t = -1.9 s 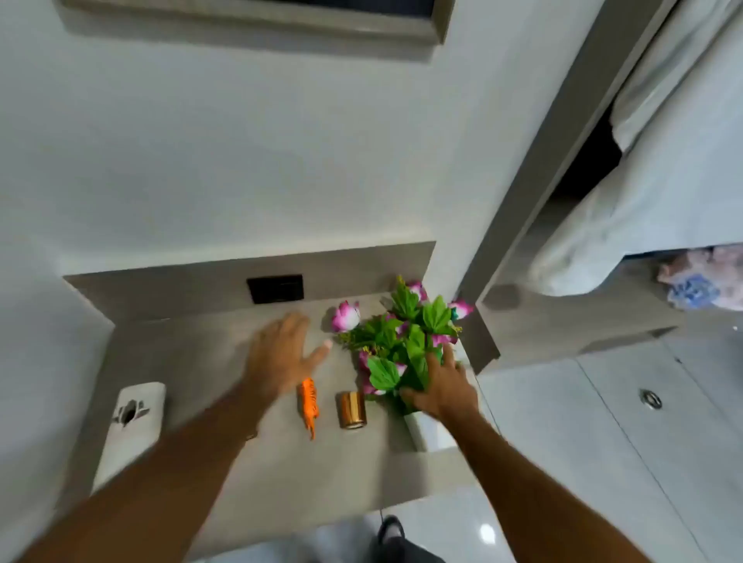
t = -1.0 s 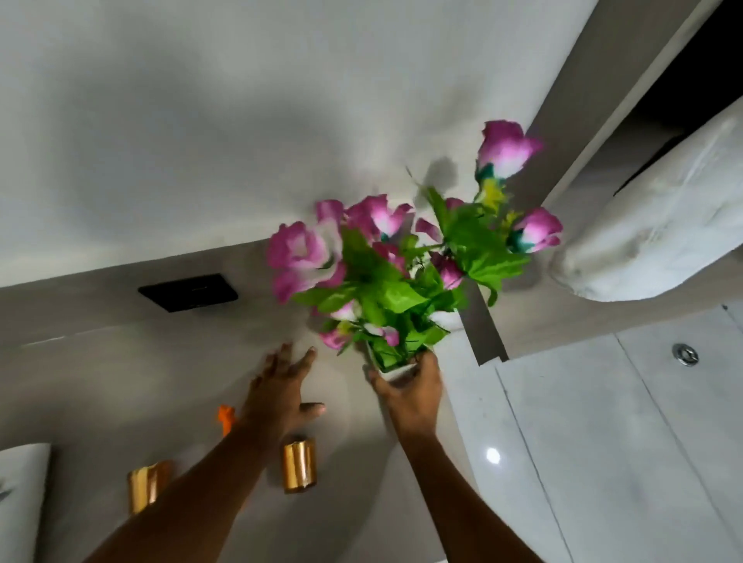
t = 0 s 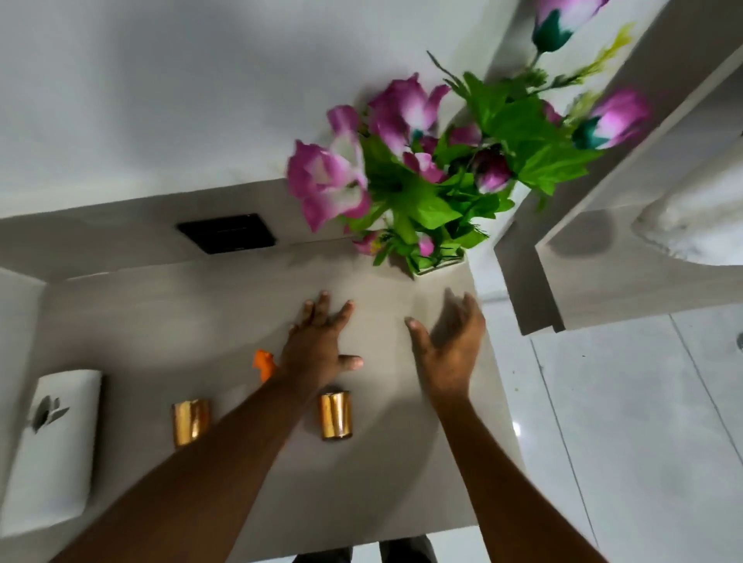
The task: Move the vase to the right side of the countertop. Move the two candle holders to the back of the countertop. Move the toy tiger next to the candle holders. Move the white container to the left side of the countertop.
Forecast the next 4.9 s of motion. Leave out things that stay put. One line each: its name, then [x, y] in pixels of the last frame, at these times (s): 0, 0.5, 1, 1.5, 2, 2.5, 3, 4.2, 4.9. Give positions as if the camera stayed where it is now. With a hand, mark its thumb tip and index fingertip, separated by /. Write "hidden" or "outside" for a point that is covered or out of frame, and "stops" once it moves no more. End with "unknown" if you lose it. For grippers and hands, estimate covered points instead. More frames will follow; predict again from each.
gold candle holder: [192, 421] [182, 415] [187, 368] [190, 306] stops
gold candle holder: [336, 414] [336, 414] [325, 350] [297, 283] stops
orange toy tiger: [265, 364] [265, 364] [265, 364] [265, 364] [265, 387] [324, 369] [356, 300] [353, 280] [353, 280]
left hand: [360, 362]/[349, 299] [197, 402]/[174, 383] [216, 383]/[201, 381] [219, 311]/[194, 303] [222, 404]/[211, 382] [232, 408]/[210, 380] [231, 409]/[208, 380] [132, 413]/[129, 395] [87, 428]/[57, 411]
right hand: [411, 321]/[460, 297] [365, 435]/[376, 425] [306, 375]/[319, 346] [276, 298]/[296, 268] [231, 430]/[270, 394] [346, 343]/[324, 338] [349, 311]/[362, 315] [193, 421]/[195, 387] [148, 406]/[142, 361]

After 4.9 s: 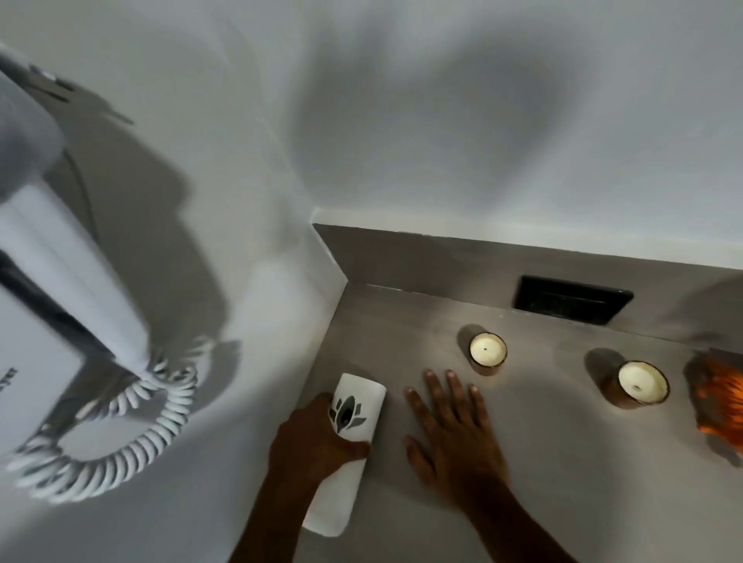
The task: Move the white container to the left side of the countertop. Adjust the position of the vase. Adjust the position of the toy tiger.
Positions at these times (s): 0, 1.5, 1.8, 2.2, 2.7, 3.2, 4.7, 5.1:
orange toy tiger: [726, 403] [726, 403] [726, 403] [726, 403] [726, 403] [726, 403] outside outside
white container with lotus design: [345, 453] [337, 301] stops

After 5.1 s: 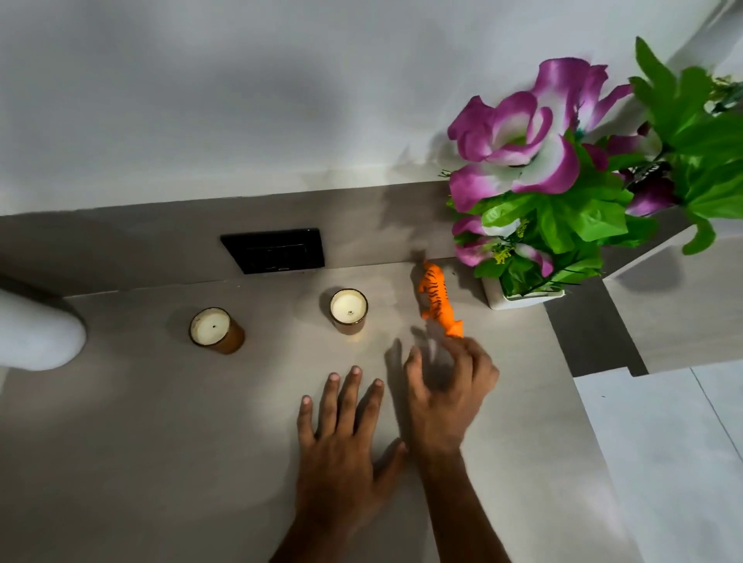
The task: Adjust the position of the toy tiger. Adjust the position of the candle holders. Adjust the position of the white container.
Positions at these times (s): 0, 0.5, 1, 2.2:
gold candle holder: [217, 330] [217, 330] [222, 296] [220, 292]
gold candle holder: [348, 311] [348, 311] [342, 283] [336, 280]
left hand: [403, 436]/[375, 382] [244, 351]/[179, 345] [247, 302]/[218, 290] [103, 387]/[6, 390]
right hand: [417, 352]/[438, 342] [333, 331]/[367, 303] [328, 305]/[354, 277] [235, 391]/[244, 343]

